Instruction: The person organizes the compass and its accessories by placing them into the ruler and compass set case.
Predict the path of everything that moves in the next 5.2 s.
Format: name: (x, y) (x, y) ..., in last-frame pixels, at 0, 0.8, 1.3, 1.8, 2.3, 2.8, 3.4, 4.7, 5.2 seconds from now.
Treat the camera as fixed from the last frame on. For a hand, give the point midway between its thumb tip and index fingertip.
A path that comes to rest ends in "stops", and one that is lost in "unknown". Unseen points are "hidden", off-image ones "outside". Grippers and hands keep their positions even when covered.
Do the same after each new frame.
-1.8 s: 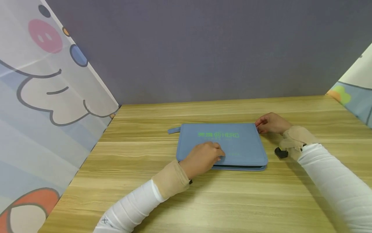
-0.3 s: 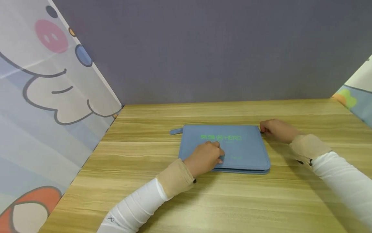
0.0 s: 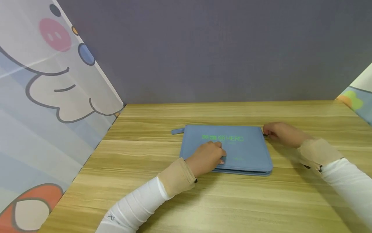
blue zippered compass set case: (226, 148) (226, 149) (225, 148) (225, 147) (226, 147) (225, 148) (226, 148) (224, 145) (221, 140)
left hand: (226, 165) (225, 165) (226, 165) (225, 165) (226, 165) (226, 165) (225, 165) (218, 160) (230, 165)
right hand: (274, 137) (274, 154) (280, 173) (280, 184) (269, 187) (254, 184) (243, 181) (258, 173) (260, 148)

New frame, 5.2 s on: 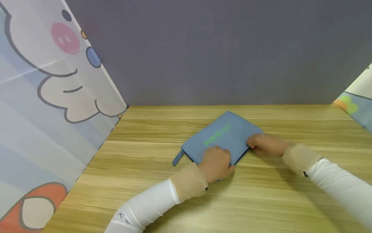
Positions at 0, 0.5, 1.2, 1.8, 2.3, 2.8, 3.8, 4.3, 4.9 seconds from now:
left hand: (231, 165) (215, 152) (204, 151) (208, 159) (212, 153) (223, 151) stops
right hand: (260, 148) (257, 144) (249, 136) (250, 133) (251, 134) (251, 133) (252, 139) (256, 149) (260, 165)

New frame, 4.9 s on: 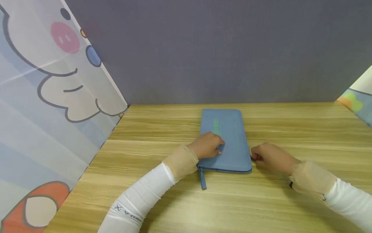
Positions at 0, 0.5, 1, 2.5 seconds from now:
right hand: (261, 164) (261, 176) (255, 182) (208, 176)

